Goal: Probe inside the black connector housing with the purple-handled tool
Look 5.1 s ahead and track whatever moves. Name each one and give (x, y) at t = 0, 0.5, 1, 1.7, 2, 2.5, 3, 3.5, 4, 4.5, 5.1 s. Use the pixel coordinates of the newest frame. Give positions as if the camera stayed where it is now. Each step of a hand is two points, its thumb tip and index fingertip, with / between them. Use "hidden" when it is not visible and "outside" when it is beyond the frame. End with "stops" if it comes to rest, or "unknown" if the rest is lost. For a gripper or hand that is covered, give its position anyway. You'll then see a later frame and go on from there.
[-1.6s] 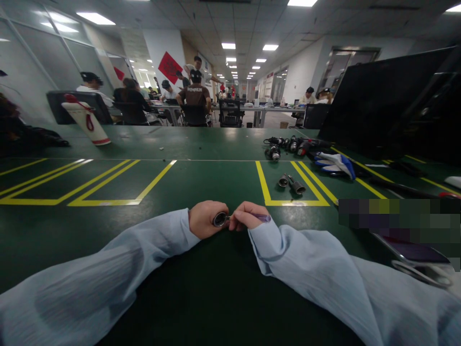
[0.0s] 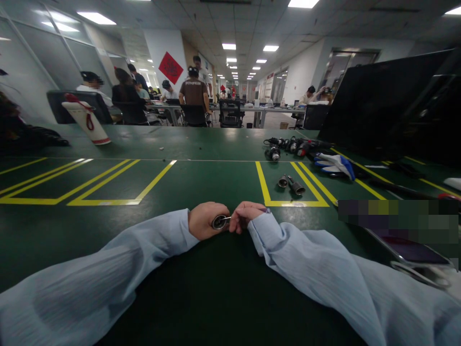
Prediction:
black connector housing: (219, 222) (221, 221) (219, 222) (217, 215) (217, 212) stops
purple-handled screwdriver: (249, 214) (254, 220) (249, 214) (254, 217) (252, 220) (246, 223) (248, 213) (249, 219) (249, 220) (248, 221) (251, 218)
left hand: (230, 227)/(225, 225) (230, 225)/(225, 223) (230, 227)/(225, 225) (228, 217)/(223, 217) (225, 215)/(221, 214) stops
right hand: (236, 211)/(237, 219) (234, 216)/(233, 226) (238, 210)/(241, 218) (236, 210)/(236, 220) (232, 211)/(230, 221) (227, 217)/(224, 223) (233, 207)/(233, 215) (228, 213)/(225, 221) (228, 215)/(224, 222) (228, 215)/(225, 223) (231, 213)/(228, 223)

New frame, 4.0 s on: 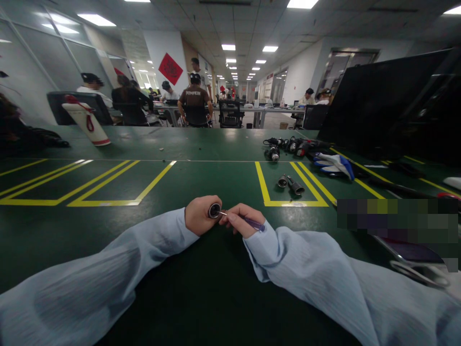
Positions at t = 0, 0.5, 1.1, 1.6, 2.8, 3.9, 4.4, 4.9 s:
black connector housing: (215, 210) (214, 212) (214, 213) (216, 215) (215, 216) (216, 221) stops
left hand: (222, 213)/(220, 213) (221, 215)/(219, 215) (222, 214)/(220, 215) (223, 218)/(221, 217) (224, 217)/(222, 217) (227, 224)/(224, 223) (226, 228)/(223, 228) (229, 228)/(222, 228)
right hand: (227, 216)/(223, 223) (227, 216)/(225, 223) (230, 213)/(227, 223) (229, 218)/(223, 226) (232, 207)/(229, 217) (233, 211)/(231, 221) (233, 212)/(233, 222) (231, 207)/(232, 220)

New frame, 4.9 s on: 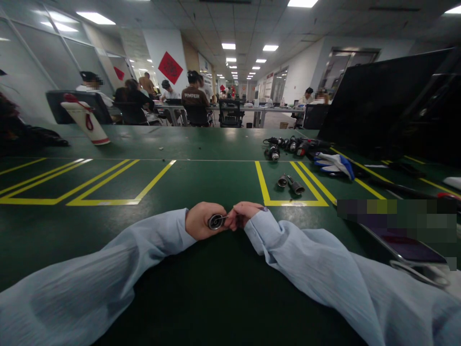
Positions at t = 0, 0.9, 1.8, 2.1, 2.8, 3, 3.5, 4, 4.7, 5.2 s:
black connector housing: (215, 222) (215, 222) (220, 230) (218, 288) (218, 296) (206, 257) (207, 270) (214, 285) (227, 274) (226, 274)
purple-handled screwdriver: (246, 213) (247, 214) (258, 199) (257, 199) (273, 206) (280, 218) (300, 271) (300, 278) (285, 315) (277, 336)
left hand: (228, 227)/(221, 227) (229, 228)/(223, 226) (228, 233)/(231, 235) (256, 334)/outside outside/(267, 342) (245, 329)/(246, 311) (233, 332)/(247, 316) (231, 338)/(252, 340) (233, 285)/(241, 269) (227, 284)/(241, 266)
right hand: (230, 207)/(231, 219) (233, 209)/(233, 221) (254, 188)/(258, 200) (253, 188)/(257, 200) (252, 198)/(250, 204) (256, 206)/(257, 223) (265, 258)/(278, 300) (265, 265)/(279, 308) (244, 313)/(249, 336) outside

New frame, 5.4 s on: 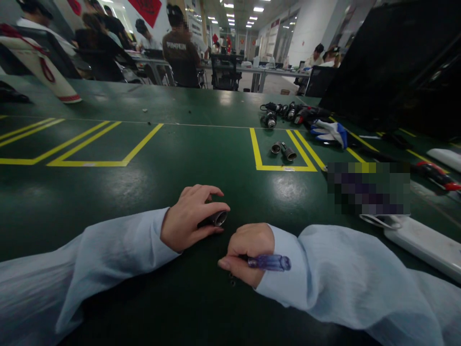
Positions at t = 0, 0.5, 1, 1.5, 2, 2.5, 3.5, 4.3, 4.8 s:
black connector housing: (218, 217) (214, 204) (216, 206) (216, 209) (217, 209) (219, 210) (217, 213) (217, 207) (220, 208)
purple-handled screwdriver: (257, 261) (268, 250) (256, 253) (256, 254) (258, 245) (258, 262) (255, 273) (260, 240) (276, 274)
small dark ring: (212, 255) (218, 218) hidden hidden hidden hidden hidden hidden hidden
small dark ring: (230, 275) (230, 275) (230, 275) (230, 275) (230, 275) (230, 275) (230, 275) (230, 275) (224, 223)
left hand: (219, 223)/(228, 210) (218, 215)/(224, 192) (220, 216)/(225, 195) (220, 215)/(226, 197) (219, 218)/(228, 199) (222, 220)/(230, 199) (221, 214)/(227, 201) (222, 214)/(227, 198) (221, 216)/(227, 195)
right hand: (219, 264)/(233, 268) (231, 237)/(230, 238) (223, 230)/(226, 229) (222, 233)/(225, 232) (223, 229)/(225, 229) (222, 235)/(224, 236) (223, 235)/(226, 238) (220, 244)/(238, 269) (229, 255)/(236, 253)

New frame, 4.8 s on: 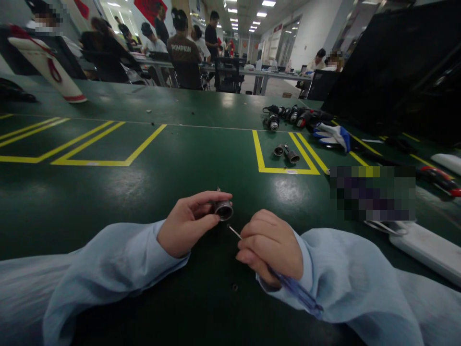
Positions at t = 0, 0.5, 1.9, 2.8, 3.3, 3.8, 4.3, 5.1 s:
black connector housing: (223, 210) (228, 214) (226, 215) (227, 212) (231, 220) stops
purple-handled screwdriver: (282, 280) (273, 272) (276, 236) (274, 280) (293, 271) (286, 277) (281, 285) (278, 290)
left hand: (225, 218)/(231, 197) (229, 227)/(237, 205) (229, 219)/(237, 207) (230, 221)/(237, 200) (233, 233)/(240, 206) (235, 231)/(241, 205) (235, 225)/(241, 208) (233, 223)/(244, 209)
right hand: (234, 259)/(240, 256) (226, 249)/(235, 244) (235, 233)/(241, 260) (227, 278)/(246, 283) (253, 245)/(250, 249) (242, 246)/(245, 248) (234, 250)/(242, 248) (228, 253)/(242, 250)

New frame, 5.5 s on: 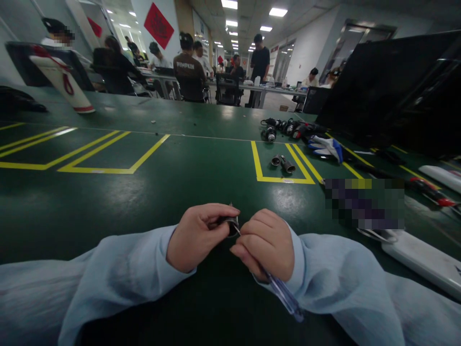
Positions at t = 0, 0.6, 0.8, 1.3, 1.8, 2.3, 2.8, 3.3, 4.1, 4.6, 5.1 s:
black connector housing: (232, 225) (213, 172) (213, 163) (212, 166) stops
purple-handled screwdriver: (275, 283) (253, 178) (242, 165) (240, 166) stops
left hand: (232, 224)/(241, 215) (218, 178)/(219, 164) (219, 170)/(218, 158) (220, 172)/(217, 166) (220, 171)/(216, 170) (219, 170)/(217, 170) stops
right hand: (233, 250)/(241, 252) (230, 171)/(232, 177) (237, 154)/(229, 164) (230, 164)/(231, 165) (226, 164)/(228, 169) stops

